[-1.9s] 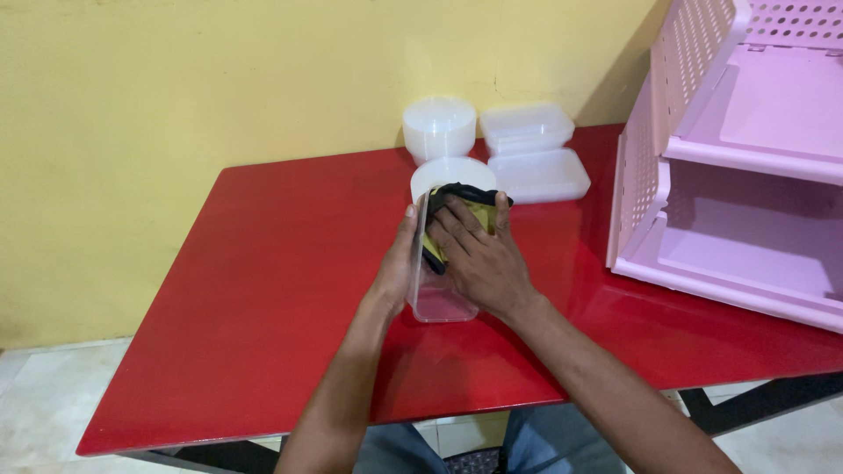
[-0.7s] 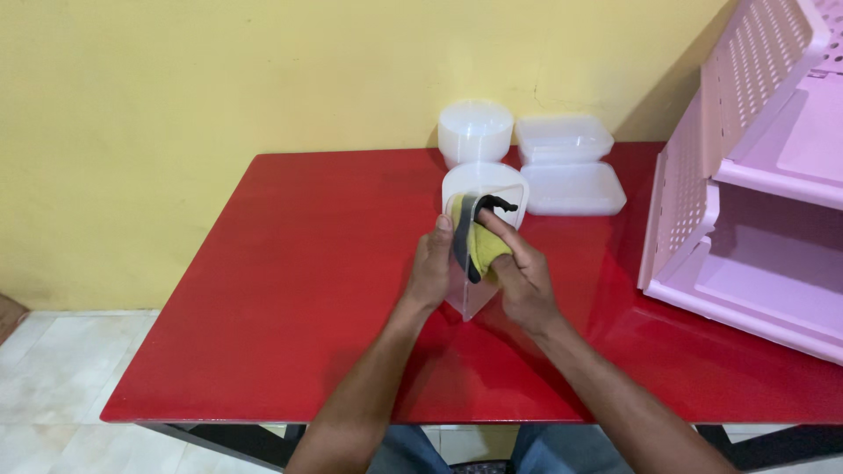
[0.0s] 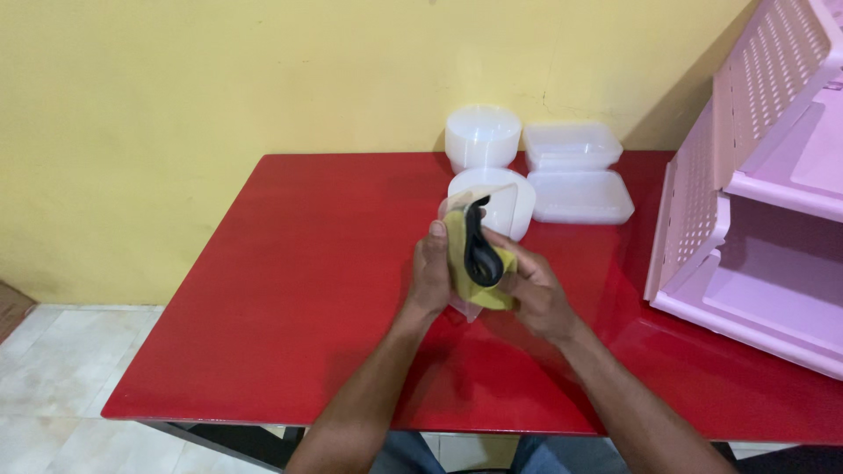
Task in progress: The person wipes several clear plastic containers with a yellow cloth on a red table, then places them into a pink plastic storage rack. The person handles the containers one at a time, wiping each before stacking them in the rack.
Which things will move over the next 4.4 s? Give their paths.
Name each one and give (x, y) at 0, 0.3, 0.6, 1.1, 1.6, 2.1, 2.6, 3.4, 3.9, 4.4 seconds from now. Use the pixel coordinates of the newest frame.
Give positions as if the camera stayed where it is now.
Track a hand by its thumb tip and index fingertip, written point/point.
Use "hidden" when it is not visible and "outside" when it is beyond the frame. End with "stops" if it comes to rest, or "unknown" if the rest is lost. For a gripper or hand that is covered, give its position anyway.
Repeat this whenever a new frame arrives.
clear rectangular plastic container: (477, 244) (447, 230) (439, 227) (457, 233) (468, 246) (449, 234) (506, 258) (462, 262) (472, 268) (479, 268)
yellow cloth with black trim: (479, 258) (460, 291) (458, 278) (469, 281) (474, 266) (489, 273) (556, 234) (512, 250) (517, 231) (521, 226)
left hand: (432, 226)/(477, 226) (390, 207)/(431, 183) (381, 207)/(426, 184) (399, 204)/(447, 190) (416, 214)/(460, 211) (398, 206)/(438, 198) (448, 235)/(451, 243) (462, 237)/(469, 248) (447, 235)/(474, 250) (455, 230)/(473, 247)
right hand: (495, 273)/(477, 231) (485, 308)/(452, 280) (476, 294)/(457, 272) (477, 299)/(463, 276) (502, 300)/(464, 258) (512, 290)/(495, 282) (574, 249)/(563, 253) (504, 275)/(505, 244) (521, 266)/(507, 225) (521, 266)/(504, 218)

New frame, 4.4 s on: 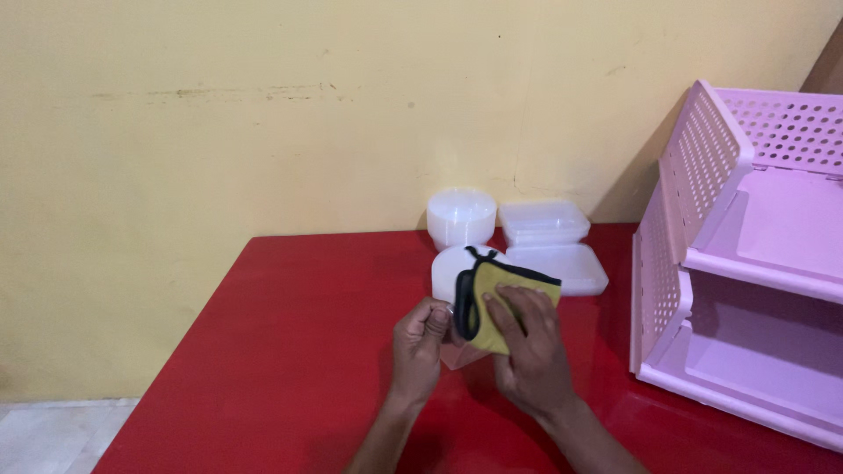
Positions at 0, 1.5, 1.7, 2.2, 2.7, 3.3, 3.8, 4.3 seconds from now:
clear rectangular plastic container: (466, 342) (481, 305) (483, 306) (475, 332) (480, 319) (480, 313) (457, 283) (473, 281)
yellow cloth with black trim: (503, 302) (534, 268) (545, 273) (522, 292) (512, 281) (514, 280) (492, 300) (498, 316)
left hand: (442, 307)/(459, 322) (429, 304)/(448, 313) (436, 305)/(456, 307) (465, 329)/(480, 312) (460, 320)/(472, 322) (470, 320)/(468, 328) (436, 309)/(441, 313) (460, 315)/(471, 316)
right hand: (506, 339)/(487, 295) (542, 301)/(542, 265) (545, 299)/(540, 273) (528, 324)/(525, 287) (521, 314)/(515, 276) (526, 313)/(521, 279) (505, 317)/(487, 304) (516, 305)/(498, 297)

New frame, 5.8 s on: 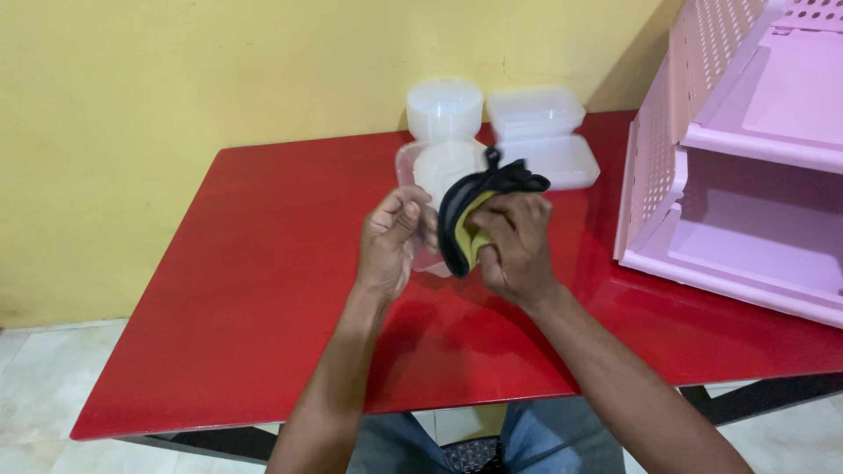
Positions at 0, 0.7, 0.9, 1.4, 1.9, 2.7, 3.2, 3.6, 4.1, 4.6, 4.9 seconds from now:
clear rectangular plastic container: (435, 204) (387, 186) (375, 212) (378, 234) (371, 238) stops
yellow cloth with black trim: (477, 211) (532, 191) (567, 188) (582, 168) (616, 164) (608, 167) stops
left hand: (412, 203)/(426, 202) (400, 214)/(404, 207) (402, 227)/(399, 222) (423, 225)/(411, 216) (520, 194)/(522, 177) (514, 166)/(519, 164) (514, 162)/(519, 162) (509, 161)/(519, 159) (505, 177)/(520, 167) (530, 182)/(520, 154) (521, 193)/(511, 167)
right hand: (486, 240)/(475, 218) (569, 191)/(555, 179) (603, 168)/(591, 160) (615, 166)/(609, 153) (625, 144)/(648, 139) (616, 147)/(632, 143) (614, 148)/(629, 146) (615, 148)/(629, 145) (615, 147)/(626, 145) (613, 148)/(622, 150) (615, 146)/(628, 143)

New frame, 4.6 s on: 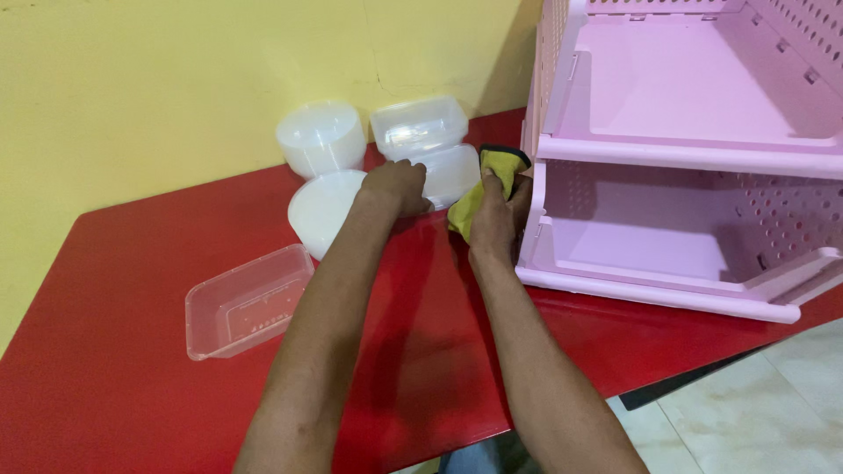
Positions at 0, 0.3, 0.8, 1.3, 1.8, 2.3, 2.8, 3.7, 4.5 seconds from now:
yellow cloth with black trim: (485, 191) (484, 192) (482, 192) (482, 193) (485, 184) (468, 189) (372, 233) (298, 297) (309, 289)
clear rectangular plastic lid: (440, 175) (440, 175) (435, 185) (434, 184) (429, 168) (414, 128) (349, 206) (316, 222) (325, 230)
left hand: (427, 211)/(414, 182) (420, 223)/(409, 195) (426, 221)/(412, 170) (426, 221)/(414, 167) (436, 197)/(419, 148) (405, 164)/(390, 134) (303, 224)/(363, 211) (230, 224)/(293, 186) (241, 231)/(300, 195)
right hand: (488, 172)/(504, 170) (488, 171)/(506, 163) (486, 175)/(505, 169) (487, 174)/(514, 167) (488, 173)/(499, 170) (463, 183)/(480, 178) (364, 264)/(380, 264) (291, 354)/(263, 304) (304, 353)/(278, 297)

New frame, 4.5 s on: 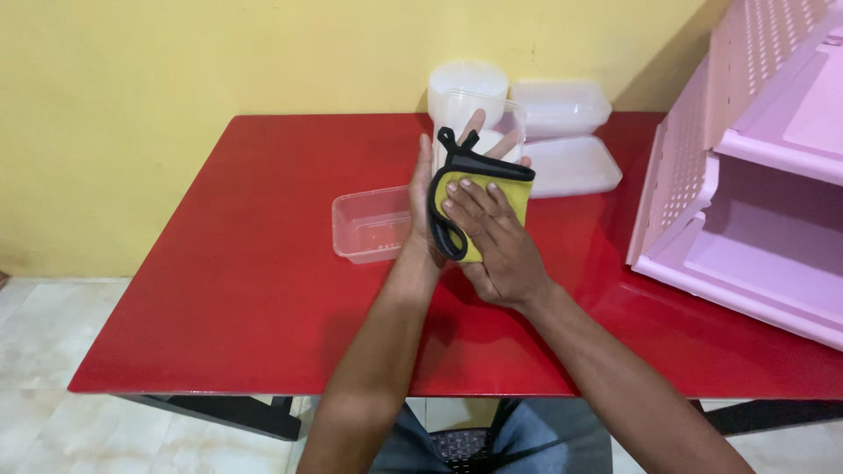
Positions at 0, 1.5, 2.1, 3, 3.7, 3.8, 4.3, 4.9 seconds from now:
yellow cloth with black trim: (478, 201) (502, 188) (481, 195) (460, 209) (557, 153) (586, 154) (545, 165) (484, 188)
clear rectangular plastic lid: (477, 161) (496, 177) (460, 161) (437, 168) (497, 173) (506, 178) (508, 167) (470, 152)
left hand: (420, 140)/(481, 119) (448, 150)/(500, 143) (411, 141)/(460, 108) (390, 145)/(430, 111) (473, 160)/(490, 122) (482, 162)/(483, 126) (500, 169)/(480, 128) (424, 135)/(467, 104)
right hand: (459, 256)/(449, 202) (482, 238)/(471, 184) (467, 248)/(455, 192) (446, 259)/(433, 202) (567, 178)/(551, 164) (605, 168)/(577, 155) (557, 195)/(525, 183) (474, 232)/(460, 192)

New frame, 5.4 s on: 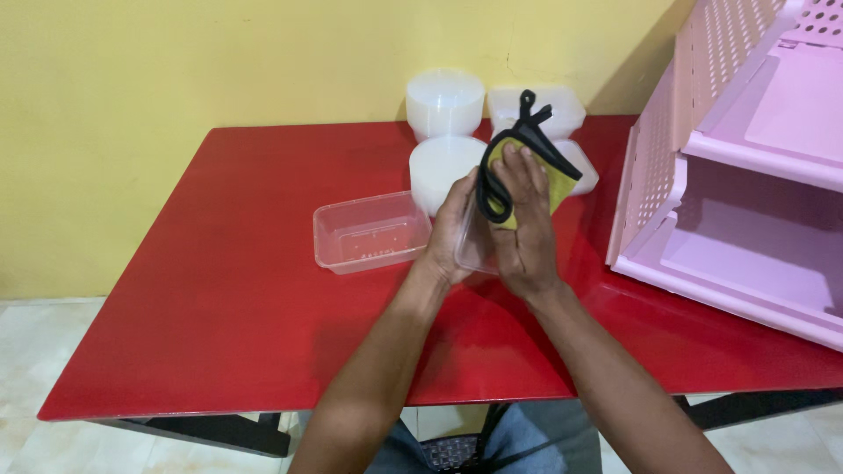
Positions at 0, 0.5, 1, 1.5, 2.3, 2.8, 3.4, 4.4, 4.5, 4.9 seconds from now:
clear rectangular plastic container: (371, 232) (371, 232) (371, 232) (371, 232) (371, 232) (371, 232) (371, 232) (371, 232) (371, 232) (353, 234)
yellow cloth with black trim: (524, 172) (448, 227) (517, 180) (466, 201) (460, 211) (518, 174) (507, 219) (551, 251) stops
clear rectangular plastic lid: (487, 217) (449, 179) (481, 216) (468, 178) (472, 184) (483, 190) (396, 167) (379, 214) stops
left hand: (470, 170)/(511, 166) (398, 146)/(438, 115) (462, 169)/(502, 163) (429, 157)/(467, 133) (429, 163)/(470, 142) (457, 176)/(488, 129) (401, 180)/(399, 105) (336, 185)/(322, 164) (325, 187)/(317, 177) (331, 196)/(336, 199)
right hand: (495, 209)/(498, 160) (440, 274)/(417, 232) (484, 221)/(485, 173) (444, 246)/(442, 192) (440, 259)/(430, 205) (510, 201)/(523, 153) (537, 211)/(518, 183) (470, 229)/(461, 213) (460, 234)/(451, 205) (427, 249)/(428, 226)

